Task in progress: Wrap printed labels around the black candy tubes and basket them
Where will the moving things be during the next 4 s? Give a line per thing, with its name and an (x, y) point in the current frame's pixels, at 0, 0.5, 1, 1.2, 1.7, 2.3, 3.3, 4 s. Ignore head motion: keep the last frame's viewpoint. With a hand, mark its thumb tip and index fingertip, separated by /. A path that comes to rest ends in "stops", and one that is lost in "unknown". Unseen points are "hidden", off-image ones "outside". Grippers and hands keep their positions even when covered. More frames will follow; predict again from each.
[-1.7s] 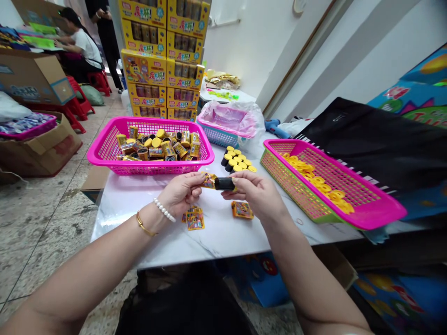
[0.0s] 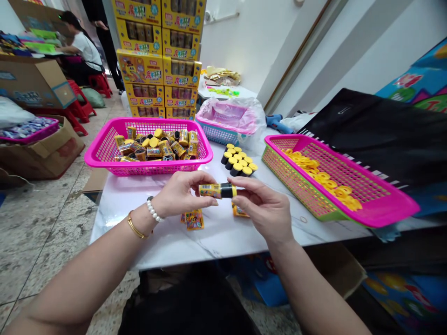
black candy tube with yellow cap: (223, 191) (208, 189) (215, 192) (208, 189) (212, 191) (208, 192) hidden hidden
left hand: (217, 201)/(216, 189) (218, 202)/(214, 182) (219, 199)/(217, 192) (215, 191)/(210, 189) (216, 185)/(207, 189) (214, 174)/(210, 196) (191, 211)/(189, 210) (202, 200)/(201, 197)
right hand: (229, 197)/(232, 182) (216, 195)/(214, 182) (218, 198)/(226, 177) (215, 189)/(212, 177) (219, 189)/(221, 188) (210, 201)/(214, 172) (222, 191)/(220, 194) (214, 187)/(212, 196)

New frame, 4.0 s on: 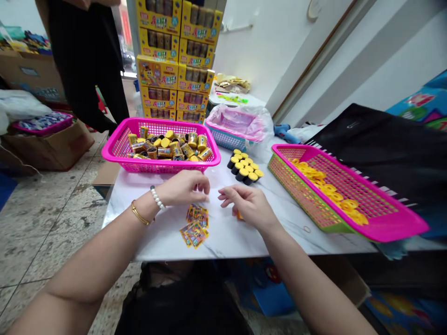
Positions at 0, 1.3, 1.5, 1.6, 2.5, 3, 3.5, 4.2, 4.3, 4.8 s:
black candy tube with yellow cap: hidden hidden hidden hidden (261, 175) (252, 178) (248, 171) (224, 178) (226, 174) (226, 178)
yellow printed label sleeve: (199, 208) (221, 177) (221, 178) (219, 181) (215, 181) (219, 188) (212, 177) stops
left hand: (209, 200)/(208, 197) (217, 175)/(212, 185) (216, 173)/(214, 182) (217, 175)/(215, 183) (220, 176)/(214, 179) (221, 183)/(213, 185) (209, 174)/(211, 175) (211, 170)/(209, 174) (213, 170)/(211, 175) (211, 172)/(213, 176)
right hand: (222, 189)/(219, 197) (225, 170)/(217, 182) (225, 171)/(217, 183) (223, 173)/(216, 185) (213, 183)/(210, 193) (250, 179)/(254, 175) (249, 173)/(243, 165) (223, 179)/(226, 172) (224, 177)/(228, 171) (226, 182)/(228, 174)

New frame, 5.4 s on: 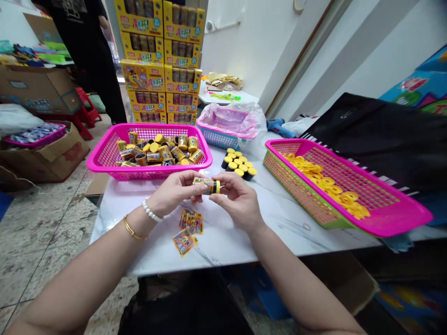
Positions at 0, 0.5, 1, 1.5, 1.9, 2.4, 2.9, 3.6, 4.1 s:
black candy tube with yellow cap: (210, 187) (203, 189) (206, 191) (200, 194) (181, 149) hidden hidden hidden hidden
yellow printed label sleeve: (204, 186) (200, 188) (202, 189) (203, 193) (183, 147) hidden hidden hidden hidden
yellow printed label sleeve: (184, 242) (184, 242) (184, 242) (184, 242) (184, 242) (189, 241) (205, 198) (211, 187) (201, 190)
left hand: (211, 186)/(209, 181) (210, 192)/(206, 183) (210, 182)/(202, 188) (207, 177)/(200, 191) (202, 231)/(190, 215) (191, 238)/(195, 239) (205, 192)/(206, 185) (206, 178)/(205, 188) (204, 183)/(201, 187)
right hand: (210, 196)/(214, 179) (210, 194)/(209, 185) (206, 200)/(205, 178) (207, 201)/(210, 189) (193, 154)/(194, 133) (226, 203)/(223, 201) (201, 195)/(202, 197) (210, 182)/(209, 189) (208, 184)/(208, 187)

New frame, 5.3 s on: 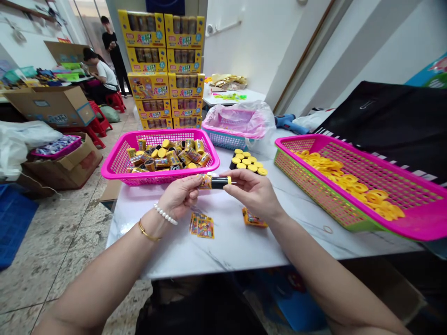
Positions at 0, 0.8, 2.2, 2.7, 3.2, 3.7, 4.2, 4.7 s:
black candy tube with yellow cap: (220, 182) (221, 185) (212, 193) (210, 195) (211, 192) (213, 196) (216, 201) (207, 145)
yellow printed label sleeve: (205, 182) (208, 184) (209, 192) (209, 195) (210, 191) (211, 197) (214, 201) (206, 146)
left hand: (202, 177)/(203, 179) (208, 177)/(206, 184) (216, 191)/(213, 191) (214, 199)/(215, 193) (217, 191)/(210, 188) (218, 183)/(213, 196) (219, 181)/(216, 206) (213, 177)/(209, 193)
right hand: (222, 186)/(222, 177) (221, 191)/(223, 179) (218, 200)/(219, 191) (216, 196)/(217, 194) (216, 198)/(219, 189) (220, 200)/(217, 189) (221, 201)/(220, 192) (211, 157)/(211, 137)

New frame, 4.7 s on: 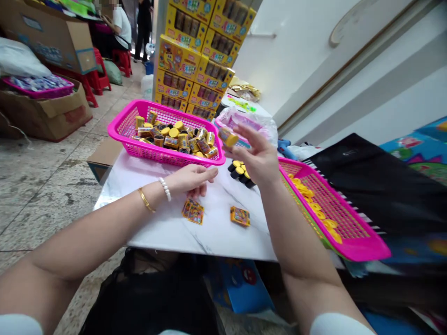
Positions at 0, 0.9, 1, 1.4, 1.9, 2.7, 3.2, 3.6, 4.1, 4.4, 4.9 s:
black candy tube with yellow cap: hidden (225, 193) (225, 193) (227, 190) (227, 190) (227, 190) (227, 190) (236, 176) (232, 174) (231, 176) (228, 177)
yellow printed label sleeve: hidden (199, 210) (206, 199) (223, 170) (230, 178) (221, 172) (215, 170) (215, 171) (214, 170) (213, 172) (215, 174)
left hand: (224, 170)/(212, 184) (198, 206)/(198, 208) (204, 198)/(204, 199) (221, 178)/(220, 168) (219, 164)/(213, 170) (220, 175)/(216, 175) (223, 166)/(210, 171) (214, 167)/(210, 167) (215, 166)/(210, 167) (214, 168)/(211, 169) (218, 168)/(213, 170)
right hand: (229, 151)/(233, 133) (229, 194)/(233, 196) (228, 191)/(232, 194) (222, 170)/(218, 181) (234, 171)/(220, 186) (222, 180)/(221, 186) (215, 184)/(219, 177) (235, 176)/(232, 167) (233, 176)/(233, 167) (229, 178)/(232, 172) (228, 177)/(230, 173)

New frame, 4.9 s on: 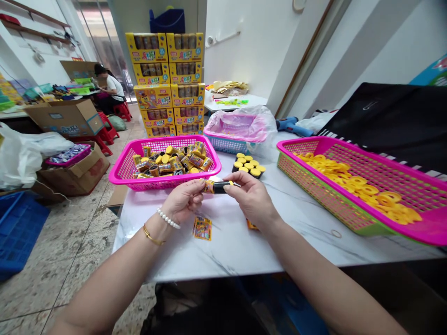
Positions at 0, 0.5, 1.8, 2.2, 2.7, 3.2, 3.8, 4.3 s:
black candy tube with yellow cap: (222, 187) (225, 184) (210, 192) (206, 192) (206, 189) (206, 192) (209, 198) (194, 153)
yellow printed label sleeve: (209, 187) (215, 182) (204, 189) (200, 190) (203, 188) (205, 191) (209, 196) (195, 153)
left hand: (210, 181)/(206, 185) (210, 178)/(207, 181) (215, 187)/(211, 187) (214, 187)/(206, 192) (214, 185)/(203, 192) (215, 185)/(200, 194) (212, 180)/(211, 201) (205, 236)/(204, 228)
right hand: (222, 186)/(224, 181) (221, 190)/(228, 180) (214, 196)/(214, 187) (210, 200)/(212, 189) (210, 197)/(212, 187) (211, 194)/(213, 190) (212, 203)/(215, 191) (205, 161)/(203, 138)

